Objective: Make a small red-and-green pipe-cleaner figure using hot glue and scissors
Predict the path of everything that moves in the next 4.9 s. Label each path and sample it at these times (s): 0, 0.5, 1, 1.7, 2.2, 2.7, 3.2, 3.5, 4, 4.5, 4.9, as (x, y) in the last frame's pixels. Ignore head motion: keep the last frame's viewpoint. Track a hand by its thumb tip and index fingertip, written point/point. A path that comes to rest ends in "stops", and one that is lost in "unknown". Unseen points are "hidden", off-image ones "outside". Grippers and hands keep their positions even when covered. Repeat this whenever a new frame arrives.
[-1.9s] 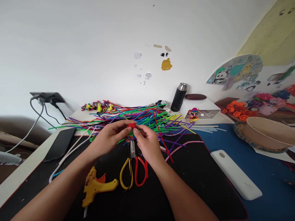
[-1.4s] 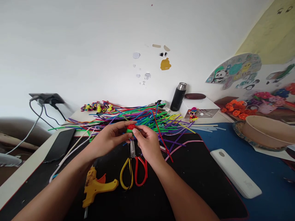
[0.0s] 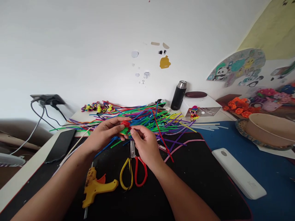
left hand: (126, 126)/(129, 121) (120, 125)/(125, 122) (120, 125)/(125, 121) (127, 131)/(131, 124) (131, 130)/(134, 124) (124, 126)/(129, 119) (127, 133)/(129, 121) (127, 134)/(130, 123) (127, 134)/(130, 124) (124, 135)/(127, 125) (120, 133)/(125, 123)
right hand: (129, 128)/(127, 129) (129, 128)/(128, 131) (129, 128)/(128, 133) (131, 126)/(131, 131) (131, 127)/(131, 126) (127, 132)/(128, 127) (131, 128)/(129, 132) (130, 128)/(128, 133) (128, 131)/(126, 137) (129, 128)/(129, 134) (129, 128)/(129, 134)

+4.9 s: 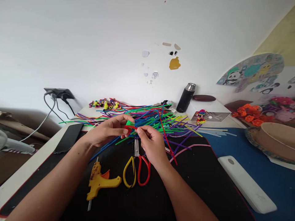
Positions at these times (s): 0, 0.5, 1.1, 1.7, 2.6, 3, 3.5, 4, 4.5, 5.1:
red-and-green pipe-cleaner figure: (129, 126) (129, 127) (127, 125) (103, 105) (111, 110) (115, 115) (118, 116) (123, 119) (128, 121) (128, 122)
scissors with red and yellow handles: (137, 161) (137, 161) (137, 161) (137, 161) (133, 162) (132, 162) (140, 169) (150, 178) (146, 169) (140, 176)
left hand: (128, 131)/(132, 122) (128, 126)/(132, 121) (127, 125)/(129, 120) (102, 104)/(100, 98) (109, 110)/(113, 103) (114, 114)/(119, 108) (117, 117)/(122, 110) (124, 121)/(127, 113) (128, 122)/(132, 114) (128, 123)/(132, 115)
right hand: (137, 127)/(136, 133) (137, 128)/(135, 134) (135, 128)/(133, 133) (133, 130)/(133, 135) (127, 177)/(134, 166) (129, 175)/(133, 163) (144, 185)/(144, 170) (144, 192)/(149, 174) (142, 185)/(145, 165) (136, 177)/(140, 170)

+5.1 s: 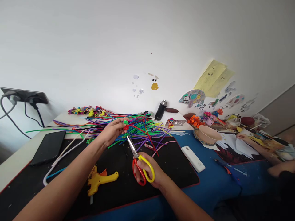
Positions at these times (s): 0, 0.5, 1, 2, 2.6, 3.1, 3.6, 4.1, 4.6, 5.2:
red-and-green pipe-cleaner figure: (126, 125) (125, 125) (125, 125) (130, 130) (130, 132) (131, 135) (127, 127) (131, 130) (131, 133) (130, 136)
scissors with red and yellow handles: (139, 161) (140, 153) (139, 154) hidden hidden (132, 153) (139, 152) (134, 165) stops
left hand: (127, 125)/(128, 120) (127, 125)/(127, 119) (128, 125)/(127, 119) (133, 133)/(132, 123) (132, 135)/(131, 124) (132, 136)/(131, 125) (130, 128)/(129, 122) (132, 132)/(132, 126) (133, 133)/(133, 128) (131, 136)/(132, 131)
right hand: (138, 159)/(136, 160) (141, 150)/(134, 149) (139, 151)/(132, 150) unknown

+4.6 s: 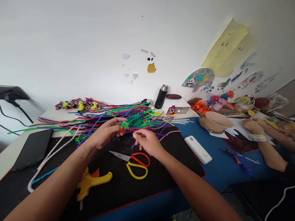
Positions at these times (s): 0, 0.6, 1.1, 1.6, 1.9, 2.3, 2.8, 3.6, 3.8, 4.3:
red-and-green pipe-cleaner figure: (124, 128) (123, 131) (129, 130) (130, 128) (130, 128) (130, 129) (131, 130) (132, 126) (132, 126) (129, 127)
left hand: (125, 129)/(126, 121) (125, 131)/(126, 124) (132, 128)/(129, 129) (133, 131)/(128, 127) (134, 131)/(130, 127) (131, 131)/(132, 128) (132, 132)/(132, 129) (135, 125)/(133, 124) (134, 126)/(133, 122) (132, 133)/(131, 125)
right hand: (133, 135)/(132, 137) (123, 128)/(125, 130) (130, 127)/(133, 132) (132, 125)/(134, 131) (133, 125)/(134, 130) (133, 124)/(134, 131) (134, 123)/(134, 132) (130, 128)/(131, 131) stops

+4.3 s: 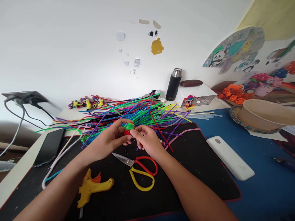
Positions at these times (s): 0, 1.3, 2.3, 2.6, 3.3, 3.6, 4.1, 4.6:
left hand: (132, 136)/(132, 125) (132, 136)/(130, 126) (134, 135)/(132, 124) (135, 134)/(133, 124) (134, 133)/(129, 119) (134, 133)/(130, 128) (133, 132)/(131, 132) (133, 132)/(131, 132)
right hand: (129, 129)/(135, 134) (135, 125)/(140, 134) (136, 125)/(138, 136) (135, 126)/(135, 136) (135, 124)/(140, 136) stops

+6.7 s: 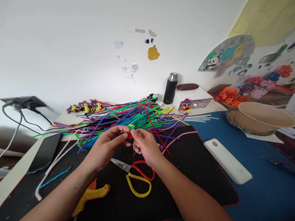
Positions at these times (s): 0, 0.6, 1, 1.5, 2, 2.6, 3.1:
red-and-green pipe-cleaner figure: (131, 130) (131, 130) (131, 130) (130, 130) (128, 133) (126, 134) (124, 136)
left hand: (130, 134)/(129, 132) (132, 135)/(129, 132) (130, 134)/(130, 131) (130, 134)/(130, 132) (130, 140)/(128, 128) (129, 139)/(131, 129) (126, 139)/(129, 131)
right hand: (131, 128)/(132, 137) (130, 129)/(132, 136) (131, 129)/(133, 137) (131, 128)/(133, 137) (128, 130)/(131, 139) (127, 131)/(131, 140) (125, 133)/(132, 141)

